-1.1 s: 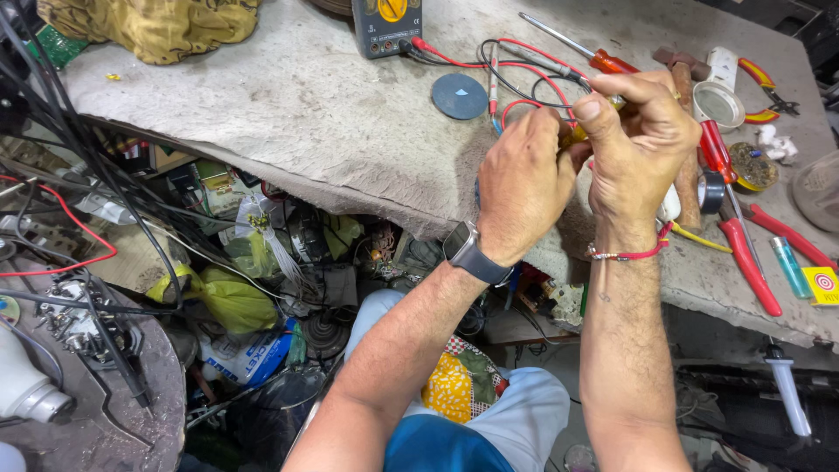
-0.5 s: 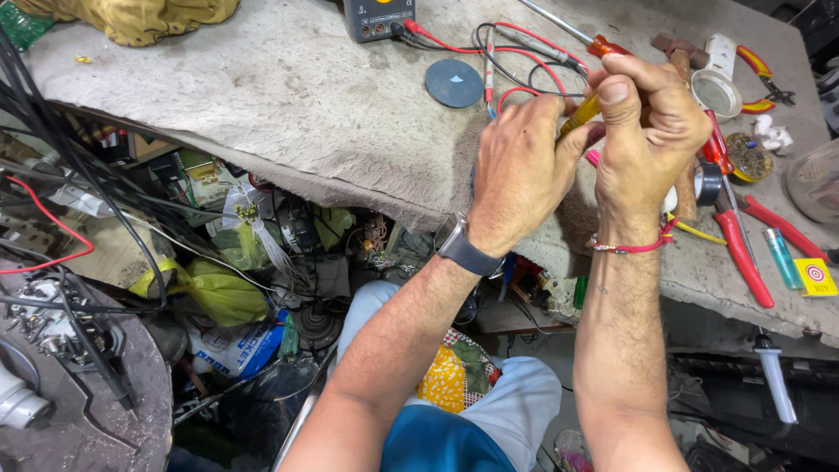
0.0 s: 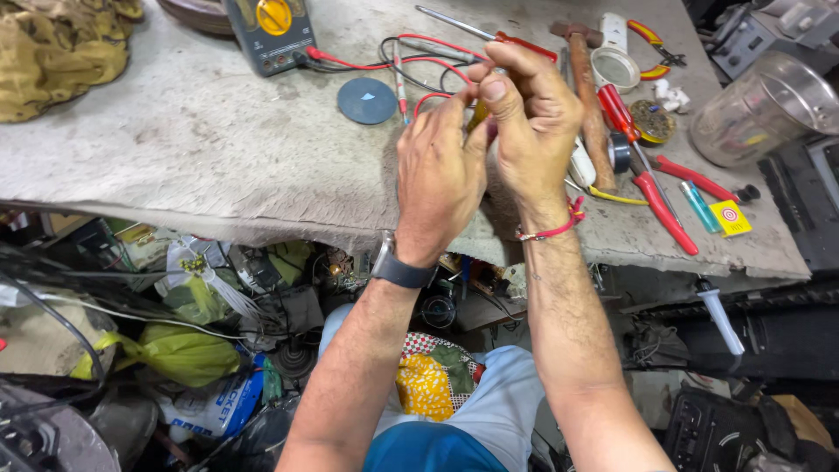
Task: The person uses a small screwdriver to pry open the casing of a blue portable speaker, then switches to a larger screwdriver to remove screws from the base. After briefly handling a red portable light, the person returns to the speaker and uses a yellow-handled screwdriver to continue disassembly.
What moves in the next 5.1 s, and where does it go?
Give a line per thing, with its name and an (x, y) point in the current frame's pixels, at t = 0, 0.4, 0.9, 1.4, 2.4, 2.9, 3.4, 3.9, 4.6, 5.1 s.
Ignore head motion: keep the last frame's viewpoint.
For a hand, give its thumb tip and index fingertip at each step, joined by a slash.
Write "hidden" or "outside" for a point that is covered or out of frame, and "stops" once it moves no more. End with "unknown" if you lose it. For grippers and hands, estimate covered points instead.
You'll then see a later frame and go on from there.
yellow-handled screwdriver: (480, 111) (482, 114) (481, 98) (480, 110) (499, 104) (497, 105) (440, 109) (428, 112) (405, 135) (416, 108)
round blue portable speaker: hidden hidden hidden (469, 198) (448, 179) (444, 187) (433, 189) stops
left hand: (488, 125)/(470, 99) (490, 129)/(473, 109) (481, 120)/(479, 108) (487, 126)/(461, 124) (460, 174)/(409, 100) (465, 241)/(406, 116) (460, 236)/(396, 118) (462, 232)/(399, 115) (455, 231)/(399, 116) (412, 135)/(431, 137)
right hand: (485, 80)/(487, 59) (491, 76)/(487, 57) (489, 79)/(481, 59) (486, 75)/(474, 72) (464, 134)/(487, 92) (454, 136)/(531, 60) (416, 149)/(467, 75) (410, 130)/(435, 82) (407, 105)/(412, 86) (429, 96)/(426, 66)

